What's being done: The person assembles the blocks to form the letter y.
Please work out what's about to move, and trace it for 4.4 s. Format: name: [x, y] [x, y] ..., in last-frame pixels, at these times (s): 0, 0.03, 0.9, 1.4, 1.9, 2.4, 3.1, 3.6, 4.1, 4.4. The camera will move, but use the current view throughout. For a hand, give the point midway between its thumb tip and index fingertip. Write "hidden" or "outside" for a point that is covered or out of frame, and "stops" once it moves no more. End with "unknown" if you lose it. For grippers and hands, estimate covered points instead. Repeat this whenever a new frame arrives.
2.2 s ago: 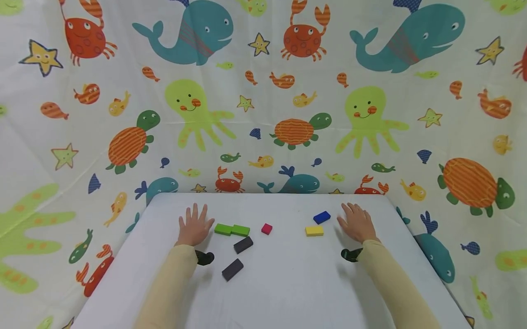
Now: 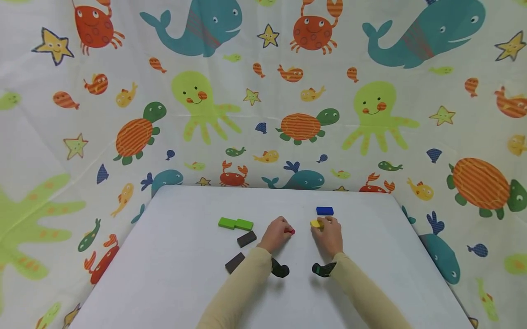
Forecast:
yellow block: [317, 223] [317, 223] [313, 223] [311, 223] [308, 222] stops

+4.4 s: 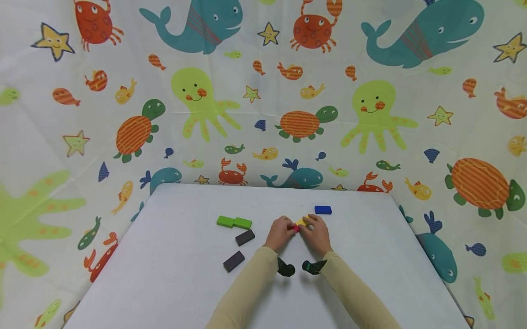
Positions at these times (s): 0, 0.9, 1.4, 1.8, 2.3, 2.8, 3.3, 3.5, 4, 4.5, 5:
right hand: [297, 223] [320, 209] [319, 210] [318, 209] [318, 208] [318, 209] [318, 214] [318, 214] [315, 215] stops

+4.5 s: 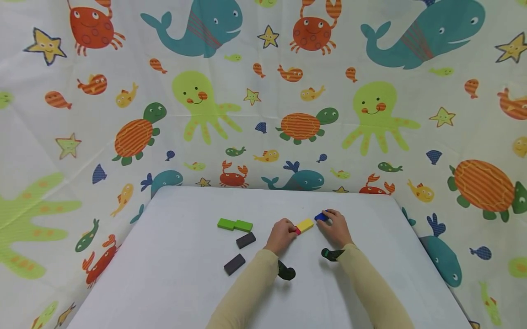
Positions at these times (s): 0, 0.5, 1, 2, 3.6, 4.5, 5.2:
right hand: [317, 217] [315, 218] [311, 218] [310, 218] [304, 228] [294, 229] [294, 229]

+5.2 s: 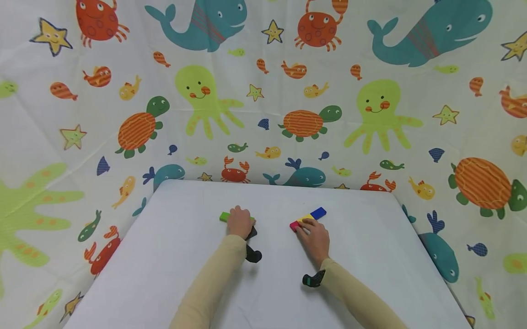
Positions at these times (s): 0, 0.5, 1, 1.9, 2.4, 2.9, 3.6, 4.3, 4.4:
green block: [246, 220] [248, 220] [258, 219] [283, 215] [285, 215] stops
left hand: [245, 221] [246, 222] [256, 221] [281, 216] stops

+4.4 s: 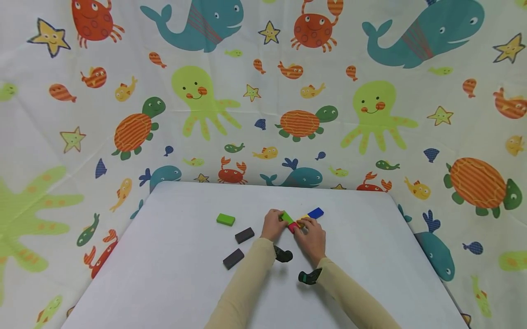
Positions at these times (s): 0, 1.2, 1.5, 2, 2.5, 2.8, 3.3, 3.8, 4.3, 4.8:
green block: [226, 219] [230, 220] [228, 218] [239, 214] [245, 211] [252, 211] [258, 210] [266, 203] [270, 204] [274, 205]
left hand: [281, 218] [225, 215] [221, 221] [235, 218] [242, 215] [248, 213] [253, 211] [262, 206] [265, 206] [269, 206]

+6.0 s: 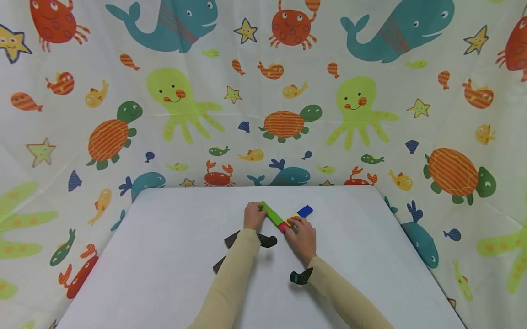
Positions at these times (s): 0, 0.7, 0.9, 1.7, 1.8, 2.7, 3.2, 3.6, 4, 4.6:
dark gray block: [231, 239] [231, 239] [231, 239] [231, 239] [231, 239] [237, 239] [248, 239] [250, 241] [261, 241] [267, 241]
left hand: [260, 209] [260, 209] [260, 209] [249, 214] [243, 218] [235, 241] [245, 240] [247, 243] [257, 241] [264, 243]

